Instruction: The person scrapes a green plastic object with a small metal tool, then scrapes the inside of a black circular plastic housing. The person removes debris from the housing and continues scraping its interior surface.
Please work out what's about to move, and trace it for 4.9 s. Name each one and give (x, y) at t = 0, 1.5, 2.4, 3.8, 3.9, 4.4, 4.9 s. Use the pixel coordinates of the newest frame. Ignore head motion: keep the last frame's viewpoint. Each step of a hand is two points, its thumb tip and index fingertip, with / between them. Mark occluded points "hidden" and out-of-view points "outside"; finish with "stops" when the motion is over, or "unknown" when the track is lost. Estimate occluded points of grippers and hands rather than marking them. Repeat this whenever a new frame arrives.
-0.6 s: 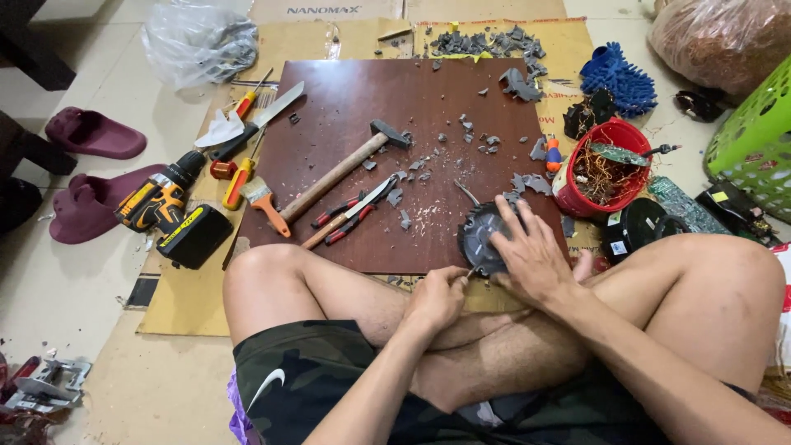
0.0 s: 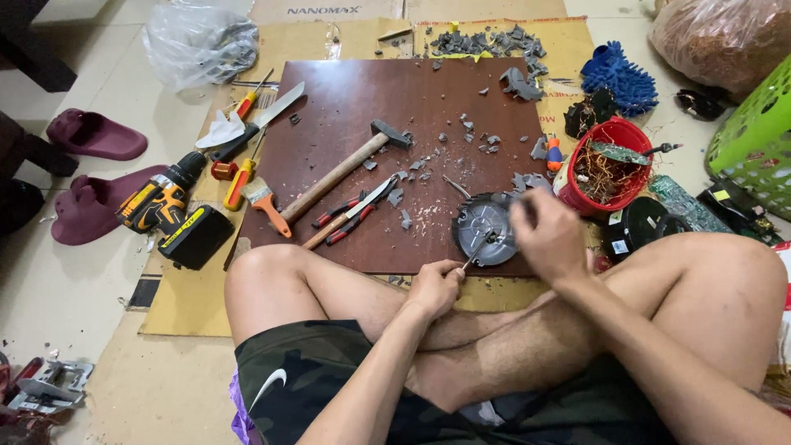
thin metal screwdriver: (467, 263) (468, 248) (456, 246) (462, 275) (464, 274) (473, 265) (489, 271)
left hand: (461, 274)/(464, 270) (450, 263)/(462, 260) (453, 252)/(459, 240) (438, 296)/(459, 282) (446, 295)/(465, 283) (450, 280)/(462, 274) (471, 284)/(484, 280)
right hand: (514, 204)/(517, 204) (513, 218)/(506, 202) (504, 225)/(502, 205) stops

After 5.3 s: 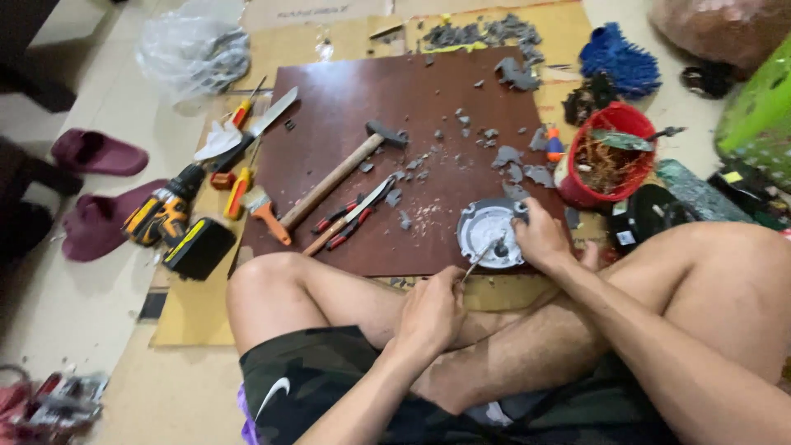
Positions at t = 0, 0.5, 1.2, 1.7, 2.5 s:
round black and gray motor housing: (493, 235) (486, 240) (479, 237) (481, 234) (479, 220)
thin metal screwdriver: (467, 273) (431, 273) (473, 267) (479, 271) (440, 243)
left hand: (456, 289)/(465, 280) (428, 279)/(432, 275) (456, 290)/(474, 273) (467, 281)/(479, 272) (440, 264)/(453, 255)
right hand: (511, 225)/(513, 209) (499, 242)/(513, 220) (505, 248)/(505, 225) (505, 237)/(500, 224) (516, 189)/(504, 207)

